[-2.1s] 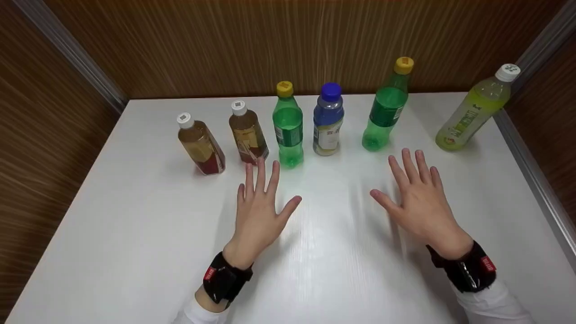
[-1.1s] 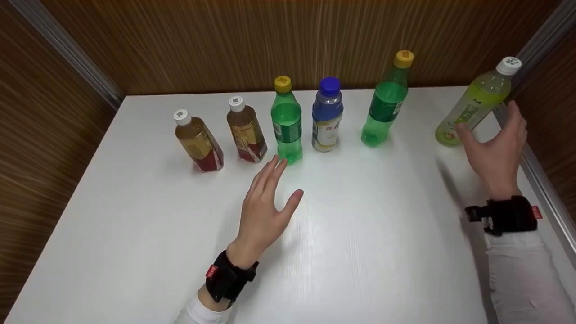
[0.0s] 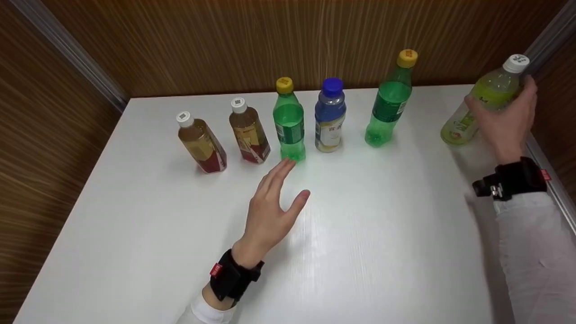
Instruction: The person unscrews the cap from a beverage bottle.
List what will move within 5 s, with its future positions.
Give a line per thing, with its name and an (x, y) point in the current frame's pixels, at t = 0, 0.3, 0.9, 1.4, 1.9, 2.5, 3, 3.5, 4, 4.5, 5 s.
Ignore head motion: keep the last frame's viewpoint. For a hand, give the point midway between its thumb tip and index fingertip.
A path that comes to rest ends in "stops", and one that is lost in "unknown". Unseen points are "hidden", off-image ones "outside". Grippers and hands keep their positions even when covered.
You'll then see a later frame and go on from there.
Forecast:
lime-green labeled drink bottle: (481, 104) (483, 104) (460, 122) (408, 143) (371, 160) (343, 171) (337, 176) (336, 179) (316, 182) (312, 187) (314, 190)
white bottle cap: (517, 63) (518, 62) (499, 81) (444, 105) (406, 120) (369, 138) (363, 146) (366, 150) (349, 155) (352, 166) (356, 172)
left hand: (306, 174) (307, 175) (321, 170) (334, 170) (339, 174) (341, 179) (338, 184) (334, 187) (318, 189) (312, 193) (311, 194)
right hand: (504, 83) (500, 81) (470, 103) (418, 129) (381, 144) (350, 160) (343, 165) (345, 169) (363, 164) (359, 164) (356, 169)

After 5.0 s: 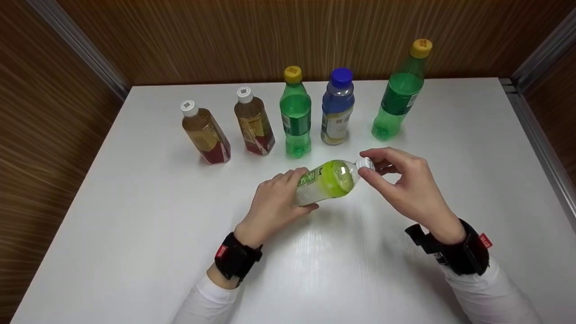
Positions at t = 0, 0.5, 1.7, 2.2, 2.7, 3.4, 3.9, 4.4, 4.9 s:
lime-green labeled drink bottle: (320, 184) (320, 185) (320, 191) (320, 197) (328, 193) (325, 208) (326, 192) (328, 179) (328, 184)
white bottle cap: (365, 166) (365, 167) (366, 172) (367, 179) hidden hidden (376, 172) hidden hidden
left hand: (317, 187) (317, 188) (319, 196) (322, 203) (326, 197) (327, 216) (325, 197) (324, 182) (325, 188)
right hand: (365, 163) (364, 164) (365, 173) (367, 178) (380, 161) (381, 183) (370, 165) (379, 147) (378, 153)

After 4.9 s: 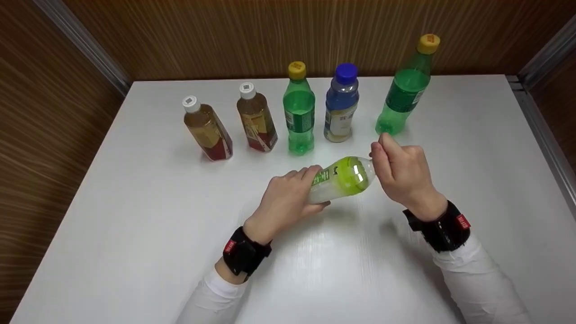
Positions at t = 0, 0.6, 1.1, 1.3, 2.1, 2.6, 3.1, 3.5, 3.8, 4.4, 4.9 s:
lime-green labeled drink bottle: (331, 182) (331, 183) (331, 181) (332, 182) (332, 189) (332, 184) (333, 187) (333, 190) (333, 194) (332, 184) (334, 187)
left hand: (329, 186) (329, 186) (326, 184) (329, 186) (331, 193) (330, 188) (331, 190) (333, 195) (334, 198) (327, 187) (331, 191)
right hand: (383, 150) (378, 154) (375, 147) (380, 146) (383, 160) (382, 150) (385, 155) (387, 161) (387, 165) (380, 151) (385, 157)

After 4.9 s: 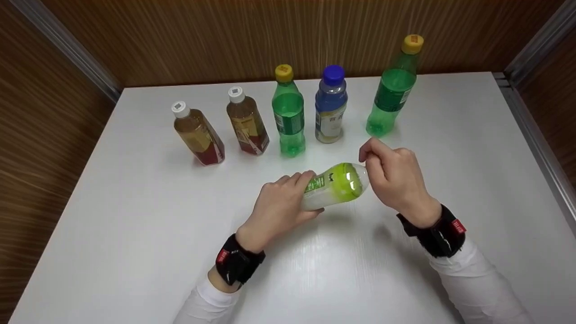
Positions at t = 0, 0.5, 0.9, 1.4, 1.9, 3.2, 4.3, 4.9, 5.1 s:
lime-green labeled drink bottle: (325, 188) (326, 191) (326, 197) (325, 191) (325, 192) (323, 191) (326, 200) (324, 205) (324, 192)
left hand: (323, 192) (324, 196) (327, 202) (324, 197) (325, 198) (323, 199) (327, 207) (327, 212) (324, 199)
right hand: (374, 156) (375, 160) (375, 167) (369, 157) (374, 158) (367, 159) (379, 169) (377, 174) (377, 161)

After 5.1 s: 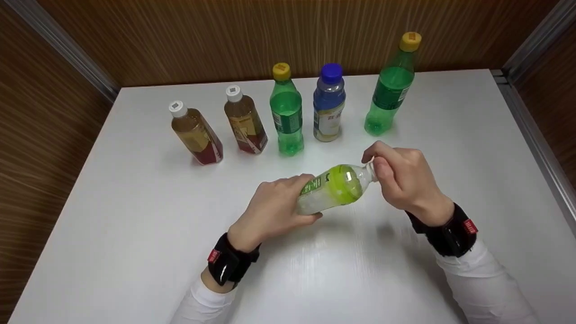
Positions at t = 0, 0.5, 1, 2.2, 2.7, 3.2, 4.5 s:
lime-green labeled drink bottle: (323, 191) (324, 186) (325, 194) (323, 187) (325, 194) (325, 203) (323, 193)
left hand: (323, 198) (318, 188) (324, 198) (318, 190) (324, 201) (327, 213) (324, 201)

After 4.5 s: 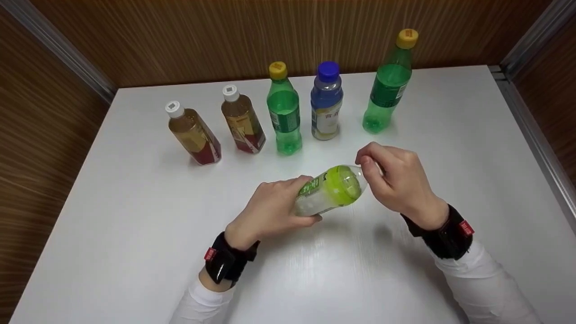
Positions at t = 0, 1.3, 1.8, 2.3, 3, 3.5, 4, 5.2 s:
left hand: (323, 200) (314, 188) (321, 198) (322, 205) (316, 191) (321, 205) (321, 206) (317, 192)

